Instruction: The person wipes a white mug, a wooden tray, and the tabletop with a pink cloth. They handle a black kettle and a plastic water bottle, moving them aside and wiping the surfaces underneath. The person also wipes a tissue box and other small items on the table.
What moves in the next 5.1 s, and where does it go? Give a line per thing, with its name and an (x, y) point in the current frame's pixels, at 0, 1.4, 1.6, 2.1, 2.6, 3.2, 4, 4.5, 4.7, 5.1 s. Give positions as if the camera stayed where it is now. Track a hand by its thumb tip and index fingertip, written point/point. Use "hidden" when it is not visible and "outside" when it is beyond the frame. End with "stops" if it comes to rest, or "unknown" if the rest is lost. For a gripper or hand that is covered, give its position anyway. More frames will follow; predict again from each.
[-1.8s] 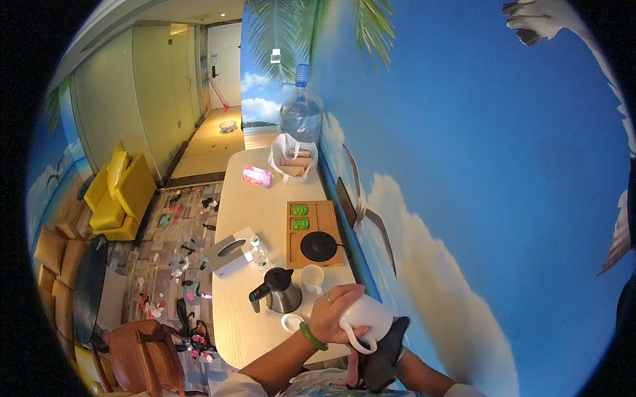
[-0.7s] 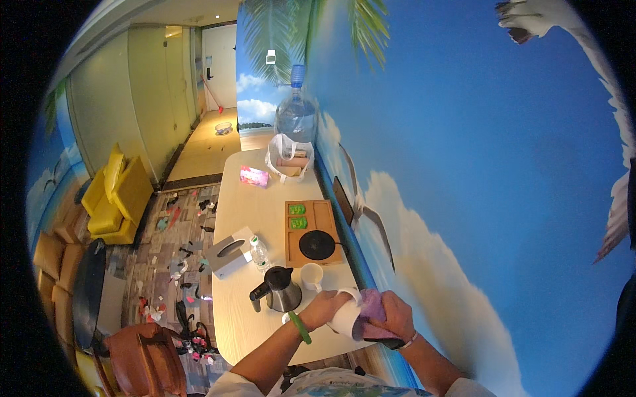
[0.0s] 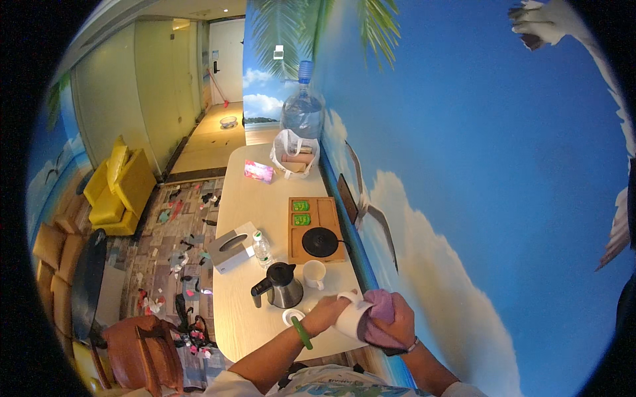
white mug: (354, 318) (329, 303) (320, 283) (343, 269) (360, 248) (354, 263) (351, 266) (338, 268) (312, 249) (327, 283)
pink and gray cloth: (382, 318) (347, 311) (341, 286) (366, 267) (381, 255) (377, 264) (363, 296) (374, 258) (330, 258) (353, 278)
left hand: (352, 300)/(354, 299) (307, 295)/(317, 289) (296, 282)/(308, 275) (318, 272)/(331, 274) (335, 254)/(344, 251) (334, 248)/(344, 247) (327, 249)/(338, 257) (331, 274)/(338, 270) (325, 269)/(333, 263) (319, 285)/(326, 281)
right hand: (367, 315)/(380, 298) (330, 326)/(353, 288) (303, 308)/(333, 260) (352, 286)/(367, 240) (341, 268)/(384, 229) (378, 253)/(358, 238) (379, 256)/(370, 249) (364, 256)/(372, 246) (321, 267)/(334, 243) (344, 259)/(342, 255)

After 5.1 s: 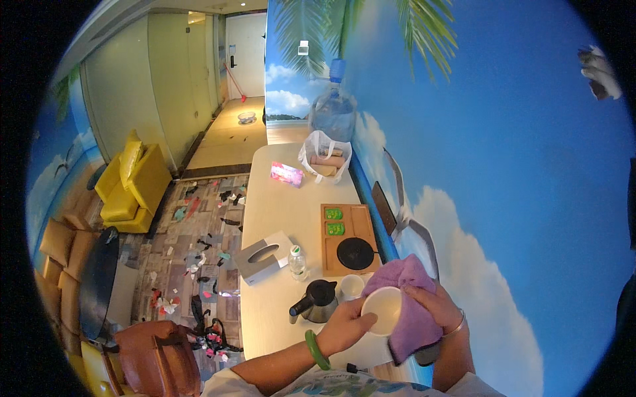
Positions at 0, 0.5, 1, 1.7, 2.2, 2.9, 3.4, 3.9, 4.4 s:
white mug: (383, 311) (384, 292) (381, 324) (366, 313) (373, 238) (361, 241) (298, 214) stops
pink and gray cloth: (411, 306) (405, 326) (420, 312) (400, 313) (388, 285) (359, 228) stops
left hand: (373, 312)/(378, 307) (368, 300)/(376, 298) (367, 314)/(379, 305) (359, 311)/(365, 301) (350, 254)/(357, 238) (350, 243)/(348, 241) (288, 217)/(287, 213) (287, 217)/(283, 221) (293, 218)/(283, 222)
right hand: (405, 288)/(398, 281) (414, 298)/(406, 286) (428, 296)/(419, 281) (399, 304)/(397, 279) (401, 261)/(394, 257) (346, 232)/(354, 221) (347, 231)/(356, 222) (351, 223)/(360, 212) (347, 229)/(356, 218)

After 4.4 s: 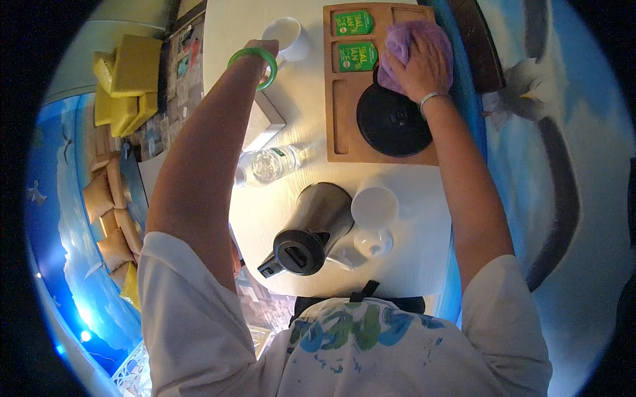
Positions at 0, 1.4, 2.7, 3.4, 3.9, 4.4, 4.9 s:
pink and gray cloth: (414, 57) (415, 44) (429, 56) (417, 99) (425, 71) (369, 27) (361, 46)
green tea packet: (357, 56) (357, 56) (405, 57) (407, 52) (407, 49) (364, 58) (329, 69)
left hand: (279, 42)/(267, 50) (404, 134)/(381, 78) (408, 65)/(410, 55) (414, 76)/(413, 51) (408, 45)/(408, 31) (337, 29)/(331, 34) (317, 73)/(314, 67)
right hand: (386, 53)/(408, 32) (388, 41)/(404, 24) (460, 40)/(429, 24) (439, 66)/(423, 66) (431, 44)/(406, 44) (363, 17)/outside (347, 43)/(343, 22)

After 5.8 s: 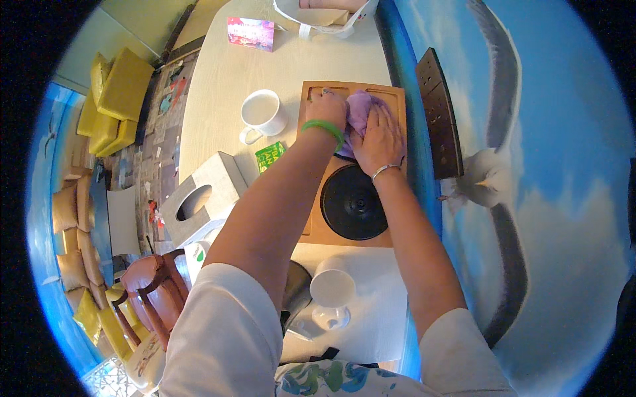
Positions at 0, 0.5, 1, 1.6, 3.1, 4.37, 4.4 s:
pink and gray cloth: (366, 119) (358, 101) (343, 112) (321, 112) (347, 119) (393, 230) (391, 230)
green tea packet: (317, 121) (309, 140) (305, 140) (304, 166) hidden hidden hidden
left hand: (335, 107)/(331, 98) (337, 144)/(330, 132) (337, 149)/(334, 132) (349, 162)/(330, 149) (316, 174)/(315, 167) (315, 157)/(315, 150) (318, 153)/(317, 145)
right hand: (355, 131)/(374, 103) (347, 94)/(355, 76) (328, 118)/(332, 106) (306, 111)/(307, 96) (346, 113)/(349, 96) (378, 236)/(393, 219) (379, 236)/(394, 219)

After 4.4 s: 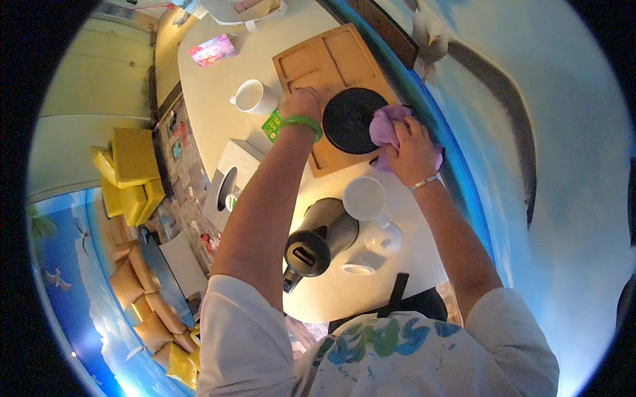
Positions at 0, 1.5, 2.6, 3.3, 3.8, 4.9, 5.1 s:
pink and gray cloth: (399, 135) (369, 59) (356, 367) (390, 370) (408, 352) (451, 279) (453, 271)
green tea packet: hidden hidden (288, 386) outside outside (398, 362) (383, 293)
left hand: (309, 105)/(306, 100) (323, 21)/(385, 19) (284, 345)/(332, 330) (348, 375)/(364, 360) (350, 377)/(361, 363) (420, 339)/(426, 314) (389, 240)/(399, 218)
right hand: (391, 145)/(397, 125) (354, 85)/(360, 40) (344, 375)/(358, 352) (390, 355)/(372, 337) (376, 357)/(396, 336) (460, 276)/(467, 248) (477, 258)/(476, 237)

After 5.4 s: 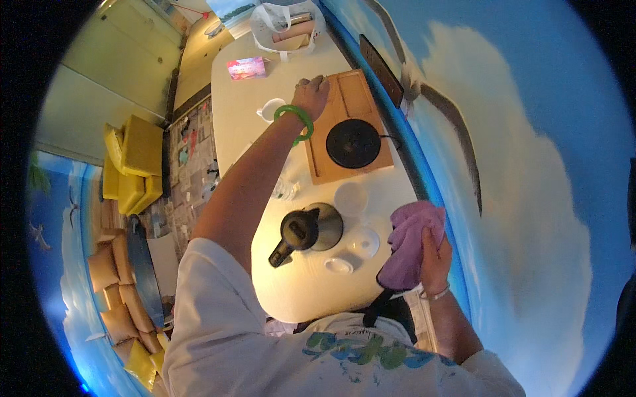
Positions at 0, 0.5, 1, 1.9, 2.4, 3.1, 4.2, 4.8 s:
pink and gray cloth: (409, 243) (410, 238) (397, 228) (410, 216) (361, 267) (337, 314) (435, 278) (427, 238)
green tea packet: hidden hidden hidden (381, 176) (310, 276) (302, 279) (319, 157) (331, 114)
green tea packet: (337, 135) (322, 94) (316, 94) stops
left hand: (325, 91)/(320, 81) (319, 103)/(321, 86) (268, 157)/(268, 153) (375, 222)/(389, 196) (304, 305)/(323, 291) (307, 283)/(301, 255) (310, 154)/(313, 145) (321, 114)/(324, 104)
right hand: (427, 230)/(425, 221) (420, 230)/(419, 222) (406, 221)/(406, 213) (391, 240)/(403, 201) (344, 278)/(365, 245) (333, 313)/(332, 289) (416, 225)/(423, 218) (418, 219)/(432, 208)

